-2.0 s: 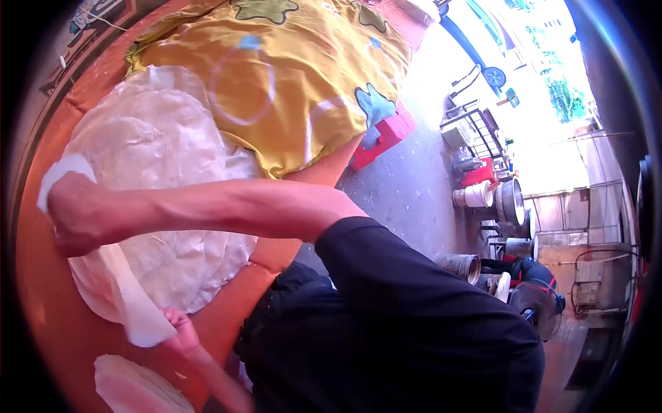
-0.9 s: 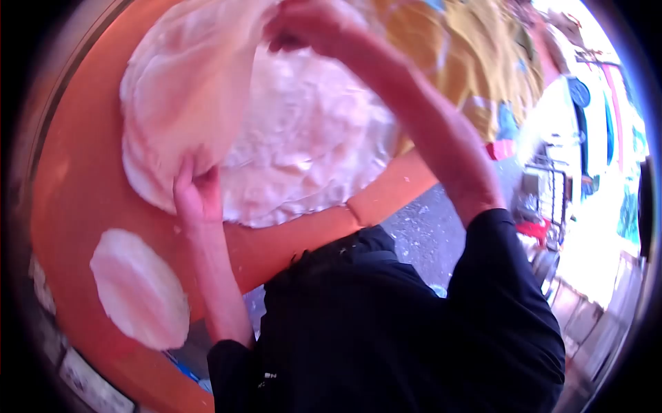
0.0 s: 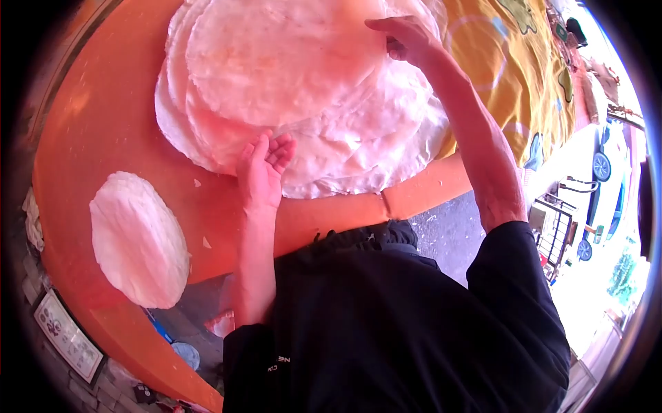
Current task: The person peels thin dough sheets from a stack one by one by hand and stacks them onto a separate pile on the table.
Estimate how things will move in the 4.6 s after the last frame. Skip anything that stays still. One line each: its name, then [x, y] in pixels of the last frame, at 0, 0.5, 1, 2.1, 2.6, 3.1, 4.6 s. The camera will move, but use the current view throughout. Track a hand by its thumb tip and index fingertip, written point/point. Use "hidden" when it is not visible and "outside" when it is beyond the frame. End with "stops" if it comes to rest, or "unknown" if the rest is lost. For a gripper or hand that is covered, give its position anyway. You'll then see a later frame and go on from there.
bunch of thin round white dough sheets: [284, 52] [288, 107] [280, 103] [380, 59] [290, 114] [388, 33] [315, 73]
left hand: [263, 136]/[272, 135] [245, 151]/[274, 129] [232, 154]/[260, 118] [277, 171]/[284, 149] [259, 186]/[282, 171] [265, 182]/[272, 170] [321, 129]/[327, 129]
right hand: [370, 26]/[375, 33] outside [320, 177]/[302, 137] [430, 11]/[422, 13] [322, 177]/[321, 171] [424, 42]/[398, 21] [379, 97]/[370, 78]

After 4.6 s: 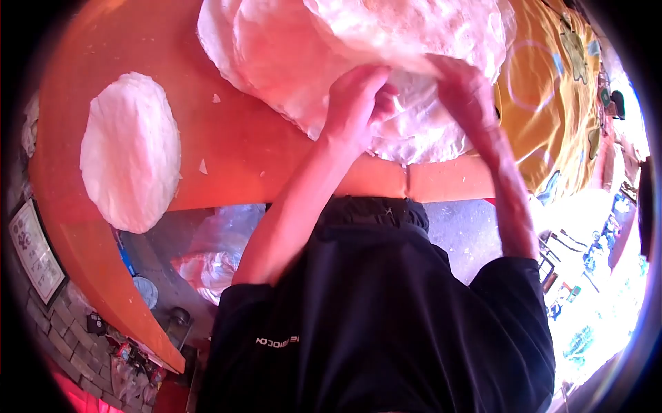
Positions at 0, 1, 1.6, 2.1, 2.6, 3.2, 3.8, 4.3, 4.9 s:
bunch of thin round white dough sheets: [388, 26] [333, 38] [316, 49] [336, 43] [323, 36] [310, 37] outside outside outside
left hand: [384, 76]/[388, 78] [283, 109]/[280, 107] [290, 99]/[289, 94] [292, 99]/[302, 89] [285, 101]/[300, 97] [267, 91]/[302, 82] [282, 71]/[286, 67] [277, 56]/[270, 54] [270, 35]/[287, 38]
right hand: [443, 72]/[441, 52] [371, 83]/[363, 80] [323, 117]/[332, 84] [406, 47]/[399, 40] [357, 87]/[360, 88] [321, 101]/[327, 87] [396, 39]/[399, 42] [370, 8]/[365, 10] [299, 30]/[300, 24]

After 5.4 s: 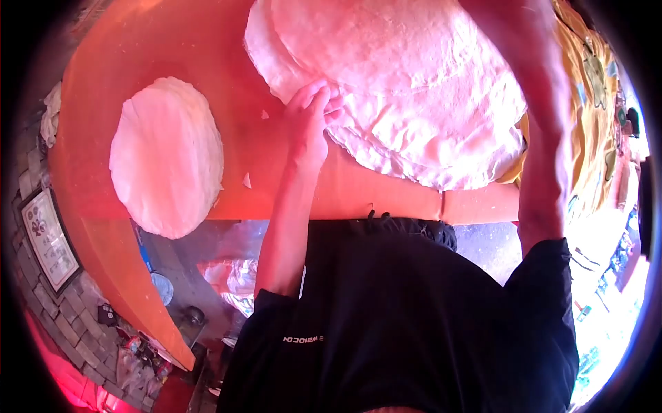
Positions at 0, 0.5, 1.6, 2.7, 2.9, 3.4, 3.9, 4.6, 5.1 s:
bunch of thin round white dough sheets: [387, 6] [413, 3] [356, 9] [520, 6] [350, 84] [328, 105] [276, 128] [324, 130] [262, 138]
left hand: [323, 86]/[330, 81] [326, 75]/[328, 76] [369, 60]/[360, 48] [324, 142]/[332, 128] [318, 157]/[337, 147] [323, 168]/[338, 166] [285, 166]/[299, 147] [256, 160]/[250, 152] [186, 184]/[181, 169]
right hand: [446, 5]/[440, 1] outside [363, 47]/[380, 48] [459, 56]/[468, 54] [364, 143]/[372, 143] [302, 167]/[315, 134] [289, 230]/[275, 209] [403, 72]/[406, 59] outside

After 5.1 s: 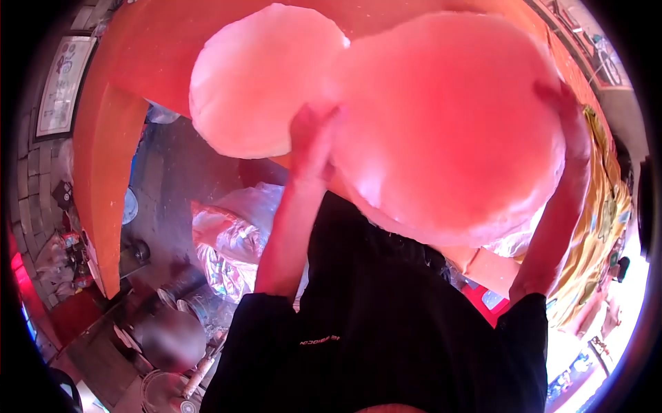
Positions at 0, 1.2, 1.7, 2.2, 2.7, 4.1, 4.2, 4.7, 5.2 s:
bunch of thin round white dough sheets: [445, 126] [270, 80] [275, 74] stops
bunch of thin round white dough sheets: hidden [509, 130] [516, 155] [556, 185] [537, 187] [574, 192] [581, 194] [534, 185] [523, 180]
left hand: [338, 107]/[332, 92] [208, 125]/[206, 113] [204, 126]/[212, 112] [393, 202]/[397, 203] [468, 164]/[485, 165] [457, 181]/[459, 178] [456, 180]/[458, 176] [457, 184]/[460, 180] [457, 190]/[463, 186]
right hand: [536, 86]/[523, 74] [322, 47]/[344, 34] [542, 198]/[544, 199] [575, 195]/[562, 198] [545, 212]/[549, 212] [617, 179]/[616, 185] [628, 183]/[626, 186] [488, 212]/[490, 210] [496, 213]/[493, 212]

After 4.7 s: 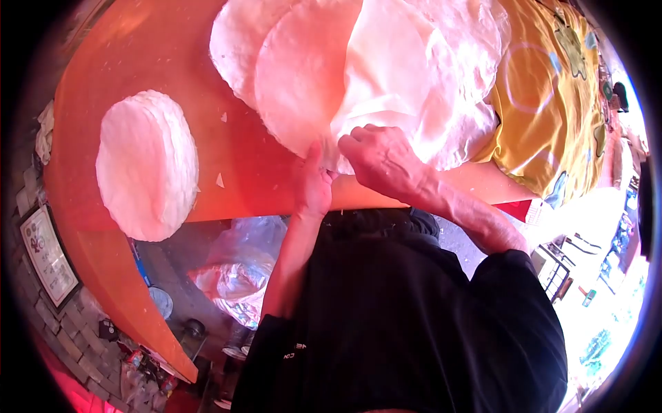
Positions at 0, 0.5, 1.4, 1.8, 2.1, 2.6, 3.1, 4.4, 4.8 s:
bunch of thin round white dough sheets: [378, 83] [357, 91] [345, 77] [381, 41] [402, 23] [409, 41] [417, 48] [419, 32] [437, 27]
left hand: [313, 144]/[322, 133] [312, 153]/[329, 137] [274, 132]/[296, 116] [326, 117]/[335, 110] [378, 104]/[380, 99] [389, 101]/[388, 101] [410, 99]/[409, 104] [391, 71]/[389, 64] [414, 70]/[418, 69]
right hand: [357, 153]/[356, 149] [377, 141]/[380, 140] [417, 103]/[416, 95] unknown

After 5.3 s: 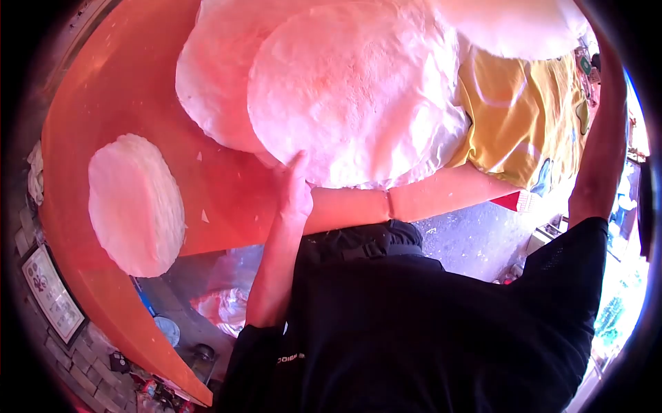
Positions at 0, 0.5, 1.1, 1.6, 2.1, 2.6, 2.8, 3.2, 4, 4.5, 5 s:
bunch of thin round white dough sheets: [507, 23] [343, 103] [376, 57] [303, 38] [247, 80] [231, 61] [229, 61] [223, 61] [222, 46] [241, 106] [244, 113]
left hand: [304, 151]/[303, 141] [291, 169]/[308, 154] [262, 165]/[265, 154] [236, 147]/[240, 142] [243, 143]/[249, 135] [233, 143]/[247, 133] [235, 153]/[235, 145] [231, 138]/[224, 135] [213, 151]/[216, 141] [222, 164]/[228, 149] [217, 173]/[226, 156]

